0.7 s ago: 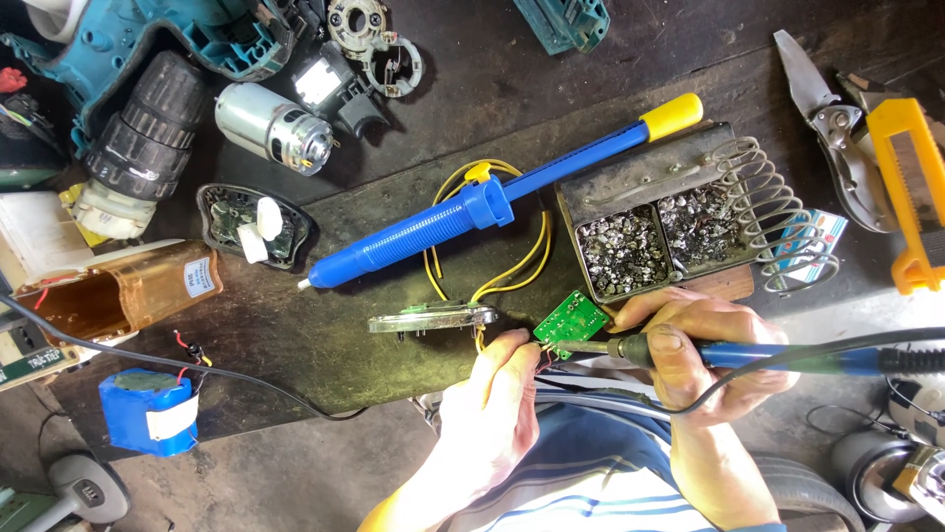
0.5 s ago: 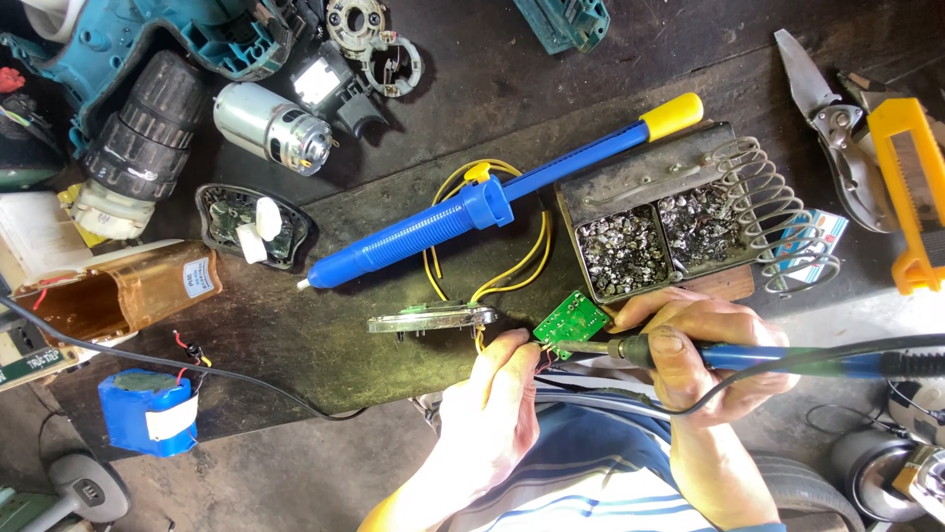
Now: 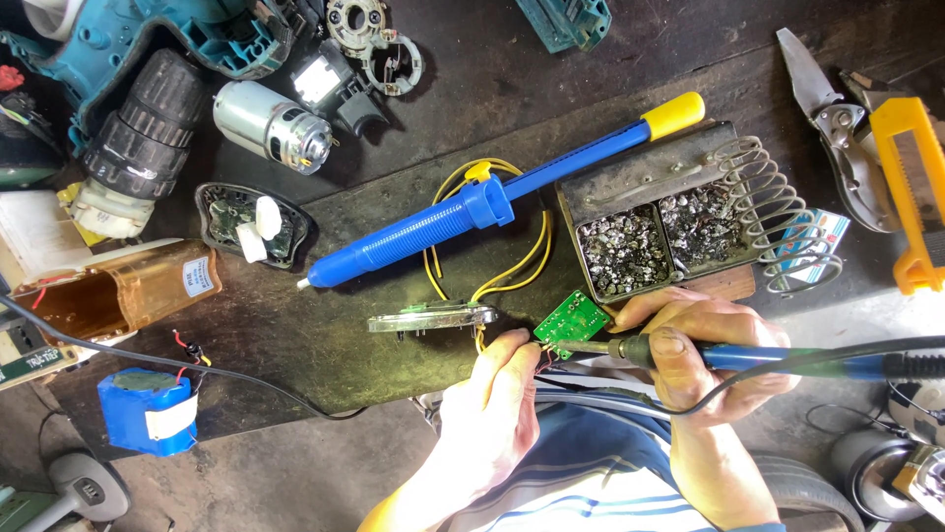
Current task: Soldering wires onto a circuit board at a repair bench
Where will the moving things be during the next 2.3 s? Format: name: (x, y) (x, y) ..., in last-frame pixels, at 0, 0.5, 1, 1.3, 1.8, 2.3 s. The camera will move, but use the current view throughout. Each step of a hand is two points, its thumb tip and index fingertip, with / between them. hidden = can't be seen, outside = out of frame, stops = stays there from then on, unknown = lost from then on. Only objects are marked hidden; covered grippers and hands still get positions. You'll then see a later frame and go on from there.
right hand: (670, 335)/(669, 363) (674, 336)/(673, 357) (690, 343)/(668, 352) (691, 343)/(674, 349) (672, 338)/(668, 360) (666, 340)/(667, 352)

